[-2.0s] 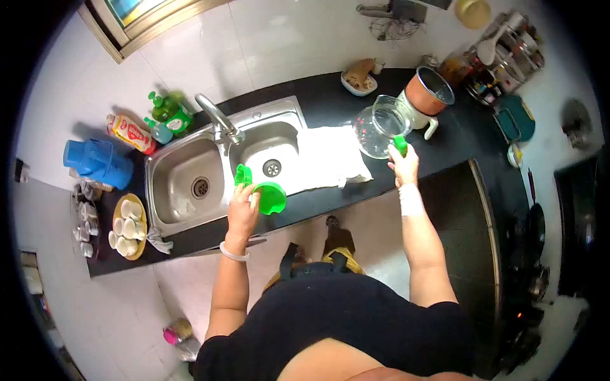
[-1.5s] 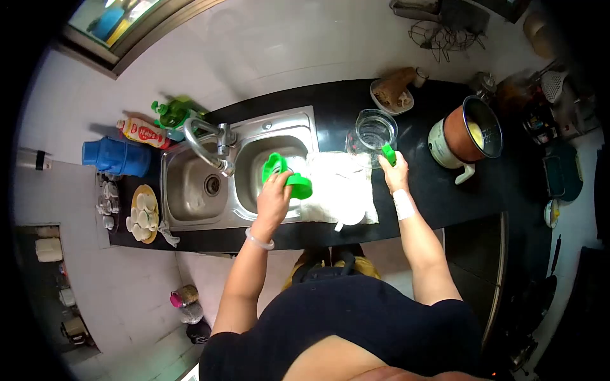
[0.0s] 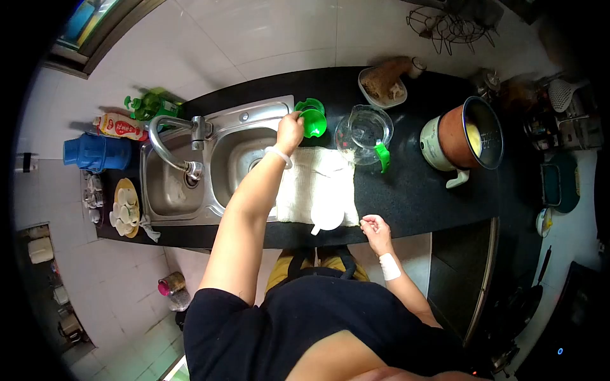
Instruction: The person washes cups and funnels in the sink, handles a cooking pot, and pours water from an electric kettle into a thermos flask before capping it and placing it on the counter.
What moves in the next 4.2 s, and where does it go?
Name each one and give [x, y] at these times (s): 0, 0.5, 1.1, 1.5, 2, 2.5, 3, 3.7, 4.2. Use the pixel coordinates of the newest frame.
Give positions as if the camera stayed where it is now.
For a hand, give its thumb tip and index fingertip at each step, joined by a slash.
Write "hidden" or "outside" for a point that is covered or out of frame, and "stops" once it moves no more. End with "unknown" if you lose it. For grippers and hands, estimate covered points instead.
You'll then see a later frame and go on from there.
green plastic ring collar: [309, 107] [309, 107] [312, 116] [269, 116] [178, 176] [162, 203] [165, 199] [198, 202] [163, 205]
green plastic pitcher lid: [313, 124] [316, 141] [319, 137] [319, 137] [319, 137] [319, 137] [319, 137] [321, 139] [246, 173]
left hand: [301, 117]/[301, 114] [305, 134]/[303, 133] [304, 121]/[298, 125] [274, 122]/[275, 125] [206, 161]/[204, 155] [206, 176]/[204, 163] [219, 180]/[217, 174] [254, 197]/[242, 190] [215, 195]/[218, 196]
right hand: [362, 222]/[364, 219] [347, 234]/[349, 227] [338, 237]/[340, 231] [356, 225]/[356, 221] [352, 214]/[351, 211] [337, 215]/[338, 211] [323, 216]/[324, 211] [312, 161]/[320, 154] [243, 185]/[243, 179]

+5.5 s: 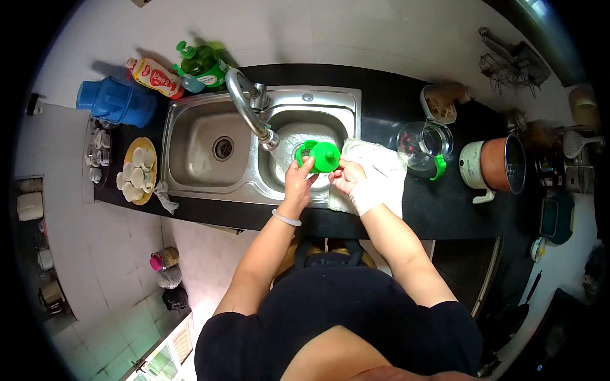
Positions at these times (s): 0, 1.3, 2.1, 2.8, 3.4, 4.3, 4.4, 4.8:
green plastic ring collar: [305, 155] [294, 171] [322, 168] [372, 153] [376, 150] [377, 127] stops
green plastic pitcher lid: [325, 157] [314, 146] [347, 143] [364, 155] [375, 154] [377, 130] [377, 129] [374, 126]
left hand: [310, 159]/[308, 159] [293, 170]/[293, 170] [325, 185]/[323, 170] [374, 179]/[383, 163] [389, 174]/[390, 153] [383, 147]/[384, 135] [380, 144]/[384, 133] [379, 144]/[381, 130]
right hand: [337, 160]/[335, 154] [321, 138]/[323, 139] [359, 142]/[363, 138] [379, 156]/[370, 151] [393, 155]/[383, 152] [399, 152]/[391, 149] [406, 165]/[399, 161] [402, 227]/[399, 223]

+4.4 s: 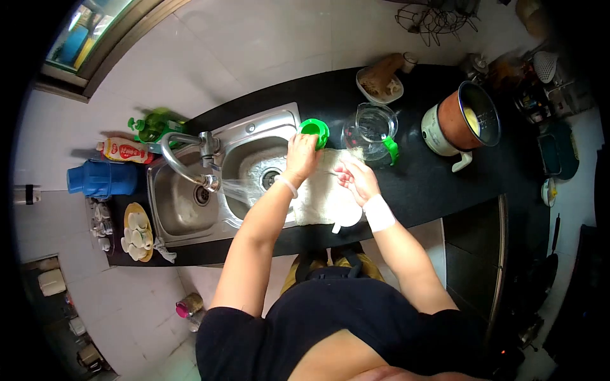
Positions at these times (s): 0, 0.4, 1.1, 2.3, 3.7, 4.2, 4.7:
white patterned mug: [347, 212] [347, 212] [315, 197] [262, 189] [244, 206] [240, 201] [258, 204]
left hand: [319, 150]/[317, 138] [321, 149]/[319, 135] [242, 197]/[244, 195] [253, 194]/[259, 188] [243, 195]/[232, 182] [236, 196]/[239, 192] [226, 185]/[229, 184]
right hand: [347, 161]/[342, 159] [372, 223]/[369, 220] [322, 219]/[327, 217] [260, 195]/[266, 195] [252, 197]/[251, 204] [236, 199]/[235, 193] [277, 201]/[267, 207]

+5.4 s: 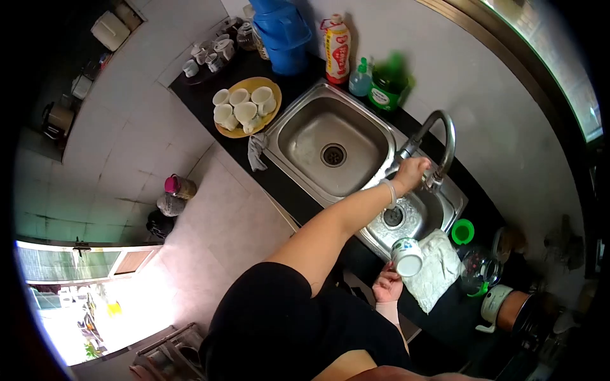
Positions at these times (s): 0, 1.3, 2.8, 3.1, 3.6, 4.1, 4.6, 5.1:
white patterned mug: [407, 257] [249, 78] [258, 84] [258, 84] hidden hidden hidden hidden
chrome gooseneck faucet: [445, 136] [426, 154] stops
copper-colored inner cooking pot: [519, 313] [519, 313] [519, 313] [519, 313] [519, 313] [518, 315] [516, 315] [487, 322]
left hand: [427, 163]/[429, 165] [284, 161]/[290, 149] [307, 171]/[310, 156] [343, 224]/[344, 214] [399, 234]/[401, 230] [416, 268]/[421, 245] [427, 289]/[430, 273] [465, 335]/[465, 306]
right hand: [399, 269]/[394, 262] [263, 77]/[265, 83] [334, 211]/[338, 210] [373, 291]/[373, 291] [474, 344]/[471, 340] [516, 334]/[507, 332] [510, 335]/[511, 330] [490, 347]/[494, 335]

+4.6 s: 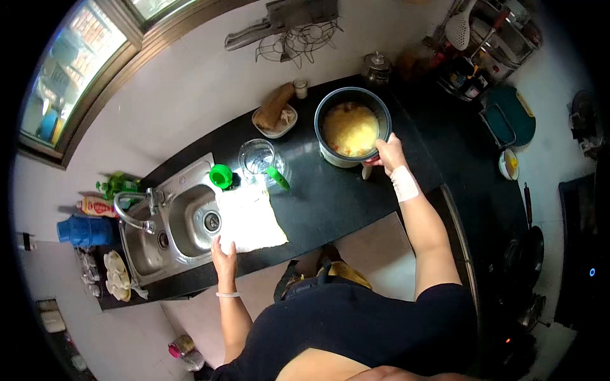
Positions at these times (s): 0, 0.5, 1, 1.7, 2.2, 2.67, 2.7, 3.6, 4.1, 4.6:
copper-colored inner cooking pot: [353, 124] [277, 199] [205, 284] [195, 296] [223, 271] [192, 302] [191, 307] outside outside outside
left hand: [232, 244]/[218, 236] [234, 254]/[232, 228] [192, 319]/[188, 302] [193, 321]/[197, 307] [206, 302]/[208, 286] [194, 329]/[193, 316] [194, 334]/[193, 321] outside outside outside
right hand: [375, 141]/[374, 135] [301, 215]/[294, 199] [213, 294]/[210, 283] [201, 293]/[194, 284] [232, 268]/[238, 260] [193, 290]/[193, 280] [191, 294]/[191, 285] outside/[194, 380] outside outside

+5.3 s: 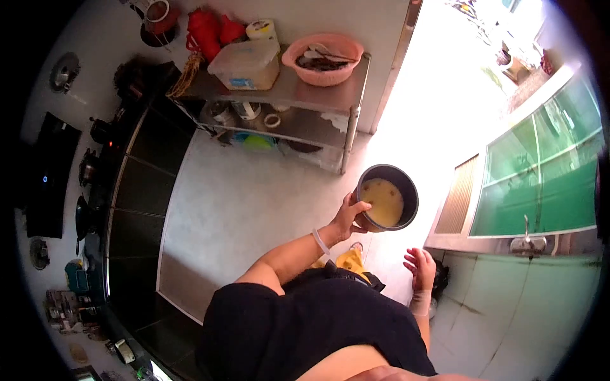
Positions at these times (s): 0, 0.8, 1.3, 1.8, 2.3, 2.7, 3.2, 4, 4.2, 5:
copper-colored inner cooking pot: [385, 198] [371, 125] [386, 102] [376, 97] [353, 95] [351, 92] [354, 90] [361, 91] [361, 91] hidden
left hand: [366, 205]/[361, 195] [355, 117]/[347, 117] [315, 74]/[319, 81] [314, 67]/[315, 66] [303, 74]/[310, 75] [291, 133]/[298, 133] [247, 186]/[251, 185] [211, 182]/[214, 180] [185, 195]/[188, 193] [129, 203]/[132, 205]
right hand: [419, 250]/[413, 249] [396, 129]/[393, 130] [408, 98]/[407, 101] [398, 85]/[398, 88] [375, 80]/[376, 83] [371, 77]/[369, 81] [370, 76]/[369, 83] [312, 155]/[310, 149] [251, 139]/[254, 140] [140, 143]/[143, 143]

